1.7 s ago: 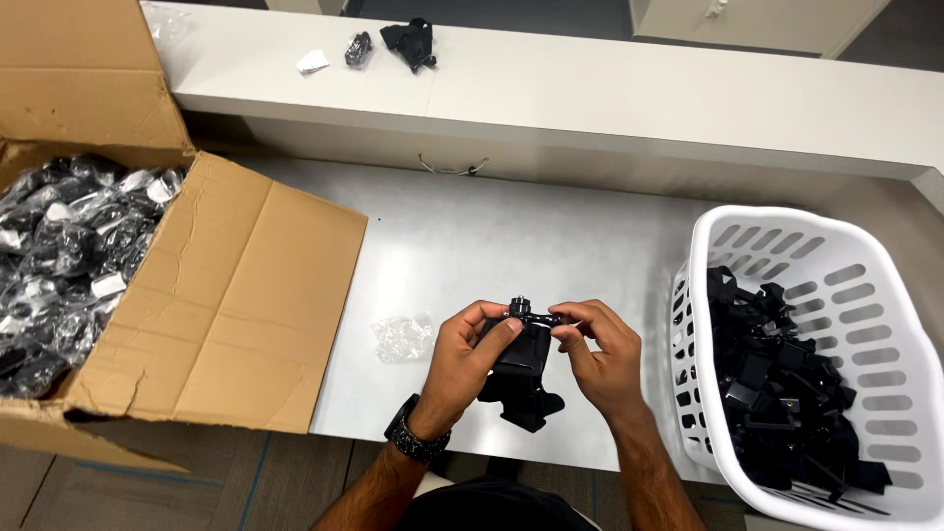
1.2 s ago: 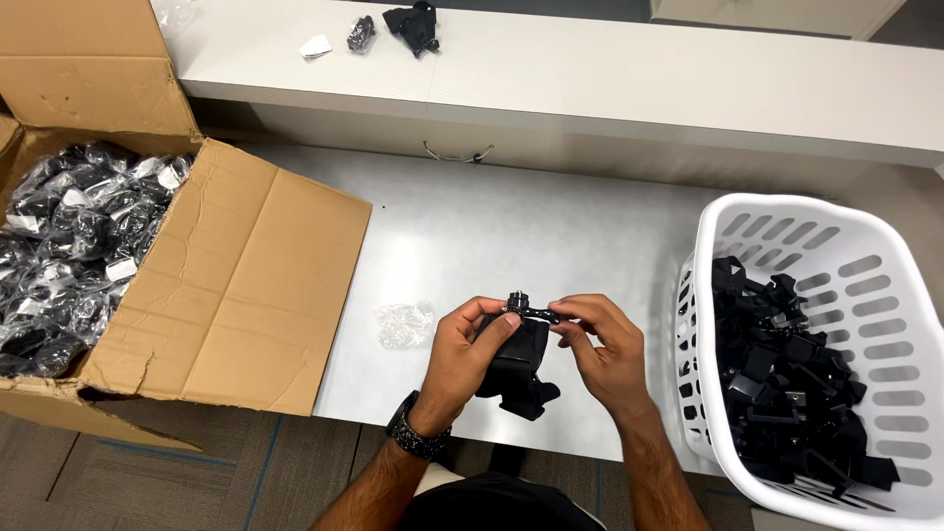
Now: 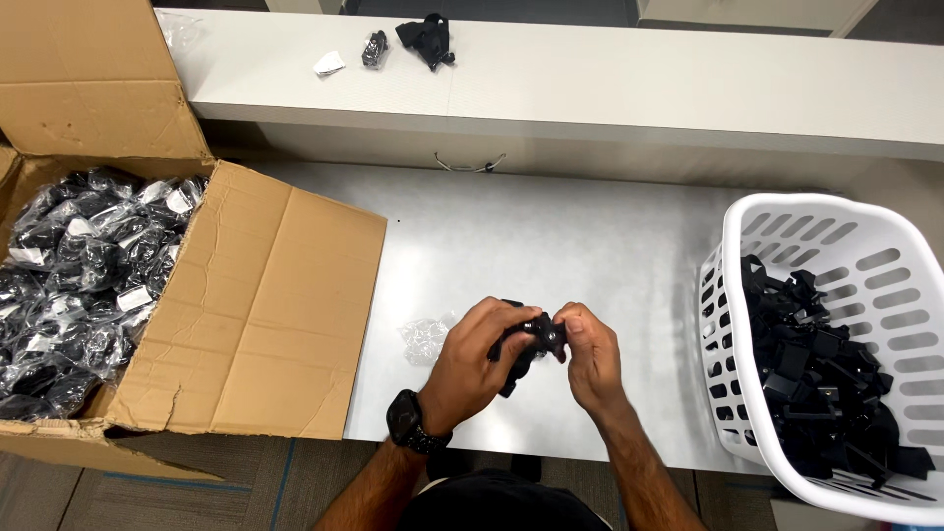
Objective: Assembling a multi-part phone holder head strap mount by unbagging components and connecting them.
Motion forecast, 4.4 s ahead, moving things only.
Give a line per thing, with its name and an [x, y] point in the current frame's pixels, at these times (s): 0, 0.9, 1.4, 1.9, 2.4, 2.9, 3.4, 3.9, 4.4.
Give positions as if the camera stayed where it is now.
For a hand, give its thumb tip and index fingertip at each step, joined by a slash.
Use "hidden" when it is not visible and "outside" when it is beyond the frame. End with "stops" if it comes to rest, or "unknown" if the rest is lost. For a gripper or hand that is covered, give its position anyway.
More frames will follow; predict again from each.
black head strap with mount: [522, 342] [518, 351] [518, 341] [505, 329] [476, 347] [503, 353] [500, 367] [508, 377] [508, 377]
black phone holder clamp: [529, 344] [529, 344] [529, 344] [529, 344] [522, 337] [564, 321] [618, 325] [546, 312] [537, 328]
clear plastic clamp bag: [529, 344] [529, 344] [529, 344] [529, 344] [522, 337] [564, 321] [618, 325] [543, 311] [534, 328]
left hand: [529, 332]/[537, 311] [519, 314]/[531, 312] [521, 315]/[528, 301] [494, 328]/[496, 312] [467, 359]/[468, 348] [507, 366]/[500, 345] [489, 369]/[482, 346] [510, 306]/[523, 280] [522, 331]/[512, 323]
right hand: [574, 315]/[550, 336] [542, 320]/[554, 335] [554, 313]/[551, 348] [548, 300]/[541, 315] [528, 353]/[530, 335] [562, 332]/[566, 321] [617, 350]/[629, 320] [549, 338]/[558, 301] [544, 346]/[545, 314]

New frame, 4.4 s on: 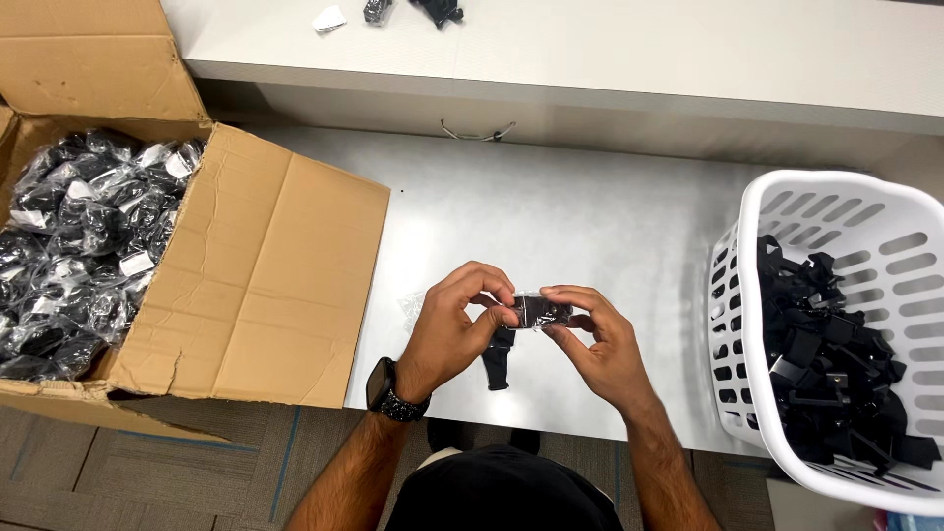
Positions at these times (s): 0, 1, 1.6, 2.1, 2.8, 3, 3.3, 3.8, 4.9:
black phone holder clamp: [538, 311] [529, 322] [538, 327] [544, 332] [551, 356] [553, 358] [565, 354] [561, 328] [555, 310]
clear plastic clamp bag: [535, 311] [525, 319] [532, 320] [548, 326] [555, 348] [555, 352] [566, 344] [562, 317] [555, 310]
left hand: [523, 314]/[512, 305] [512, 314]/[505, 295] [509, 309]/[509, 303] [534, 310]/[539, 298] [551, 320]/[557, 312] [543, 321]/[547, 317] [549, 313]/[549, 309] [523, 282]/[529, 281] [503, 332]/[510, 280]
right hand: [546, 328]/[548, 295] [547, 326]/[538, 301] [557, 327]/[544, 305] [536, 315]/[548, 295] [561, 314]/[560, 312] [553, 317]/[549, 309] [565, 310]/[563, 308] [583, 293]/[591, 292] [587, 311]/[584, 293]

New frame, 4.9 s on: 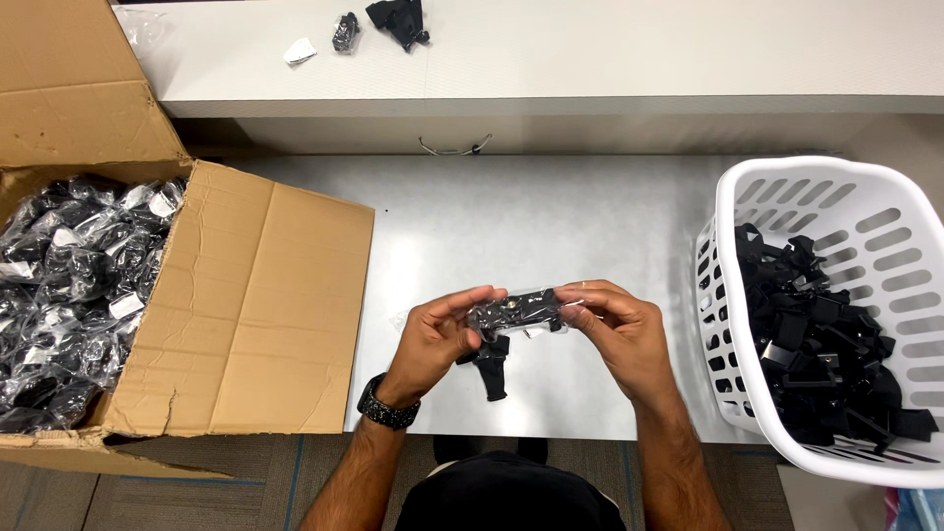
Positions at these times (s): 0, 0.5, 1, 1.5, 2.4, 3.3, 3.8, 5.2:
black phone holder clamp: [518, 311] [523, 304] [522, 314] [525, 303] [514, 294] [487, 298] [501, 312] [595, 315]
clear plastic clamp bag: [518, 311] [527, 305] [526, 315] [524, 303] [510, 292] [484, 296] [495, 313] [402, 297]
left hand: [485, 338]/[490, 287] [488, 320]/[479, 296] [489, 333]/[475, 303] [487, 306]/[480, 293] [475, 301]/[472, 298] [434, 273]/[433, 282] [461, 290]/[466, 282] [411, 340]/[397, 346]
right hand: [566, 310]/[561, 294] [566, 316]/[571, 285] [559, 332]/[556, 301] [566, 314]/[554, 294] [557, 296]/[531, 295] [517, 332]/[528, 290] [526, 342]/[540, 302] [631, 307]/[610, 293]

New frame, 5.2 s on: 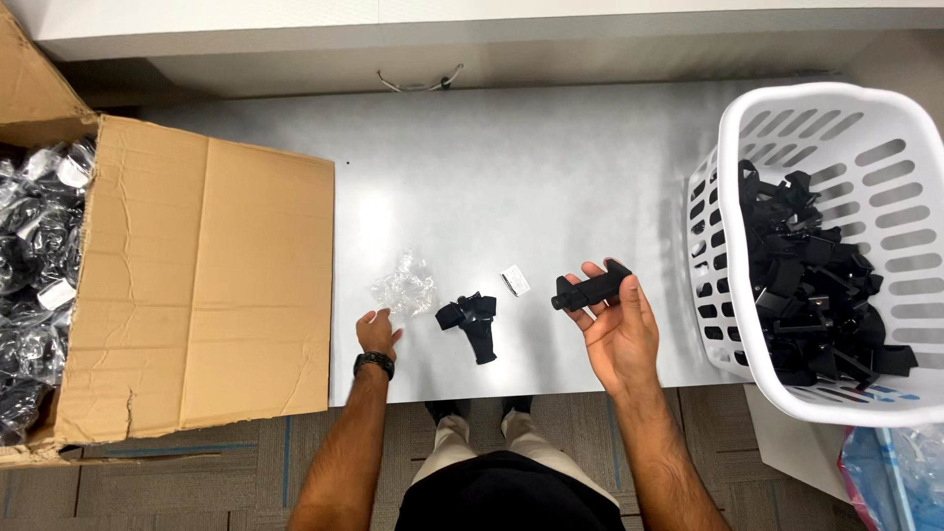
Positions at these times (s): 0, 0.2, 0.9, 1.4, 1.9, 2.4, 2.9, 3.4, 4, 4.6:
black head strap with mount: [472, 320] [472, 320] [473, 311] [458, 306] [483, 344] [476, 401] [452, 392] [440, 396] [420, 398] [423, 414]
black phone holder clamp: [592, 289] [588, 287] [600, 304] [596, 290] [565, 281] [567, 288] [531, 310] [519, 315] [505, 333] [516, 334]
left hand: [388, 307]/[374, 313] [430, 313]/[429, 314] [460, 302]/[459, 313] [451, 299]/[454, 312] [451, 289]/[470, 274] [490, 326]/[490, 310] [502, 333]/[486, 320] [493, 336]/[477, 319] [485, 333]/[473, 331] [490, 337]/[482, 339]
right hand: [633, 280]/[608, 263] [623, 281]/[610, 261] [626, 307]/[630, 286] [616, 298]/[642, 267] [592, 290]/[596, 279] [577, 299]/[570, 282] [537, 334]/[529, 306] [529, 339]/[517, 310] [508, 377]/[502, 318] [522, 367]/[516, 328]

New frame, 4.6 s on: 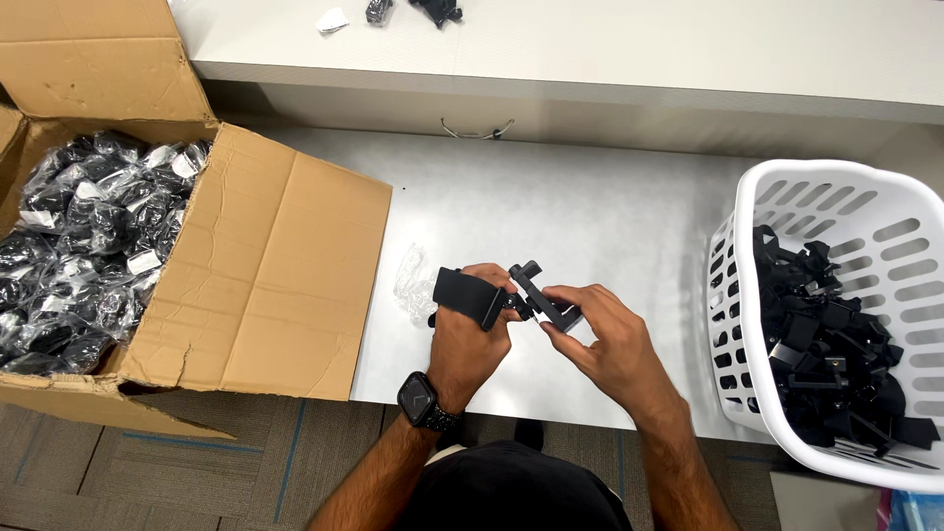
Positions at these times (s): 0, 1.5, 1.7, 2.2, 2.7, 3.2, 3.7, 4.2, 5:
black head strap with mount: [474, 298] [483, 301] [491, 303] [496, 306] [493, 300] [496, 307] [478, 299] [503, 317] [475, 299]
black phone holder clamp: [543, 298] [553, 311] [560, 316] [566, 326] [560, 317] [573, 337] [548, 313] [574, 348] [532, 302]
left hand: [520, 302]/[514, 299] [532, 321]/[522, 306] [536, 325]/[530, 311] [531, 321]/[532, 319] [543, 323]/[530, 311] [543, 325]/[539, 323] [523, 312]/[519, 308] [547, 331]/[546, 332] [522, 304]/[507, 297]
right hand: [545, 328]/[544, 292] [559, 349]/[547, 304] [548, 341]/[548, 303] [564, 315]/[559, 312] [552, 335]/[560, 324] [555, 304]/[547, 311] [554, 362]/[552, 344] [542, 318]/[550, 284] [553, 334]/[555, 315]

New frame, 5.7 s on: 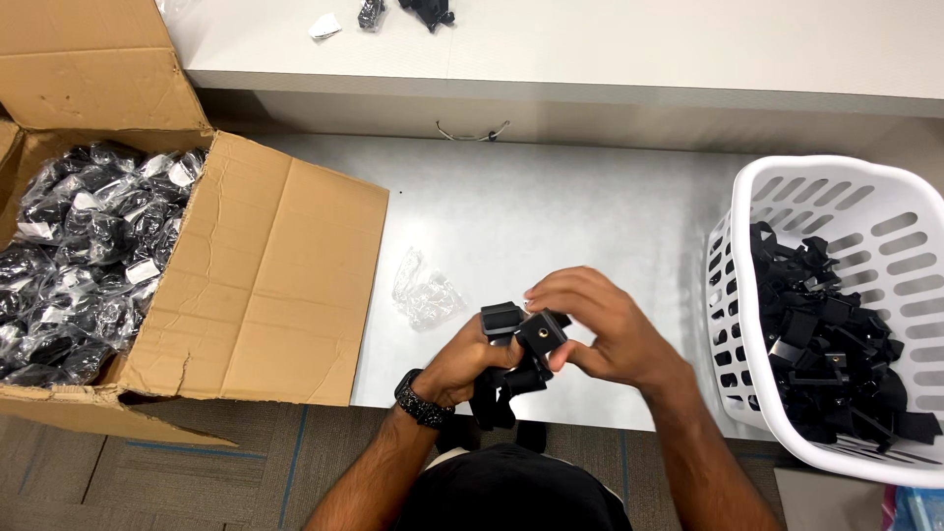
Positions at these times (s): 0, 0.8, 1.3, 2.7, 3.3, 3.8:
black head strap with mount: [501, 351] [490, 319] [479, 299] [489, 309] [516, 303] [522, 303]
black phone holder clamp: [541, 333] [539, 314] [533, 292] [541, 307] [602, 265] [618, 263]
left hand: [536, 337]/[536, 331] [528, 341]/[521, 318] [526, 308]/[507, 313] [520, 299]/[518, 300] [454, 302]/[471, 313] [437, 403]/[515, 298]
right hand: [547, 371]/[527, 309] [541, 342]/[537, 324] [526, 286]/[526, 315] [531, 317]/[507, 284] [597, 283]/[567, 257] [623, 282]/[590, 261]

